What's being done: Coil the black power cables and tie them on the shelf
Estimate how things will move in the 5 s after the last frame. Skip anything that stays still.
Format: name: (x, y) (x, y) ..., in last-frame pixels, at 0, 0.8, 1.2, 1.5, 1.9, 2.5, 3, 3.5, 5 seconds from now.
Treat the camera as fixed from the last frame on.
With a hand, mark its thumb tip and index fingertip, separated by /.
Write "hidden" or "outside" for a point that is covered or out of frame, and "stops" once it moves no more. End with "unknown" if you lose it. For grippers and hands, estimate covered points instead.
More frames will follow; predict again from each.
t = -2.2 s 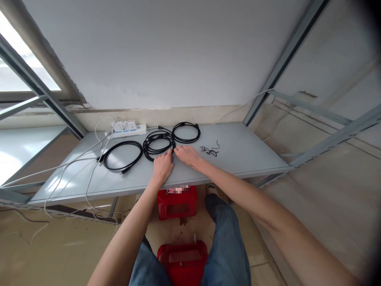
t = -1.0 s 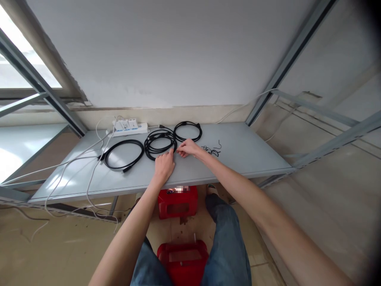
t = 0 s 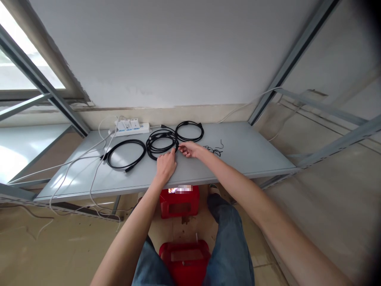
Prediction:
right hand: (179, 146)/(179, 148) (179, 149)/(181, 149) (183, 152)/(178, 152) (180, 149)/(178, 150) (176, 146)/(179, 149) (176, 147)/(180, 147) (178, 147)/(180, 147) (182, 149)/(179, 148) (186, 152)/(186, 155)

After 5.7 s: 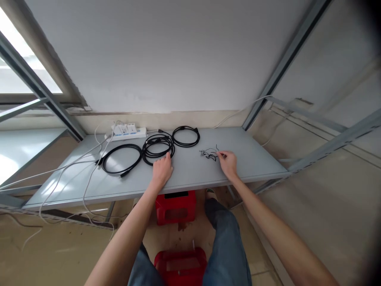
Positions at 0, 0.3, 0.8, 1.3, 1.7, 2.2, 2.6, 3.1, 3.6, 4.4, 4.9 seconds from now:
coiled black power cable: (158, 152) (158, 151) (168, 149) (185, 133) (249, 127) (231, 140) stops
coiled black power cable: (186, 137) (186, 137) (186, 137) (186, 137) (186, 137) (186, 137) (186, 137) (187, 133) (175, 119) (158, 148) (126, 123)
left hand: (167, 163)/(169, 158) (172, 159)/(168, 160) (180, 162)/(174, 167) (173, 161)/(182, 148) (171, 163)/(179, 145) (171, 163)/(178, 147) (171, 163)/(178, 148) (172, 163)/(178, 148) (171, 161)/(174, 146) (146, 143)/(140, 155) (132, 126)/(130, 130)
right hand: (217, 151)/(216, 155) (220, 152)/(222, 146) (205, 151)/(204, 147) (197, 128)/(202, 128) (260, 131)/(267, 130) (238, 134)/(240, 131) (187, 146)/(187, 141) (188, 142)/(183, 139) (186, 126)/(179, 127) (177, 142)/(172, 137) (177, 162)/(172, 148)

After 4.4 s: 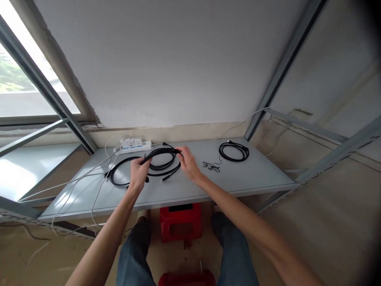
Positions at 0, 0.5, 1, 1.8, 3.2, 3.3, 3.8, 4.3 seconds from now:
coiled black power cable: (162, 161) (135, 139) (161, 161) stops
left hand: (152, 157)/(145, 168) (139, 141)/(138, 146) (169, 170)/(169, 171) stops
right hand: (180, 155)/(175, 151) (180, 174)/(176, 161) (177, 166)/(173, 161) (177, 171)/(171, 171) (176, 168)/(173, 172) (176, 168)/(173, 172) (173, 169)/(173, 172) (173, 170)/(172, 174)

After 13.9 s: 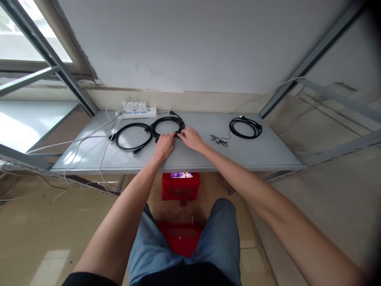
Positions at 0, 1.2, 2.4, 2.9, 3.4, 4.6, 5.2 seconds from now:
right hand: (177, 134)/(178, 139) (173, 140)/(177, 141) (181, 140)/(180, 141) (179, 139)/(176, 139) (177, 136)/(177, 142) (178, 142)/(179, 140) (183, 140)/(177, 139)

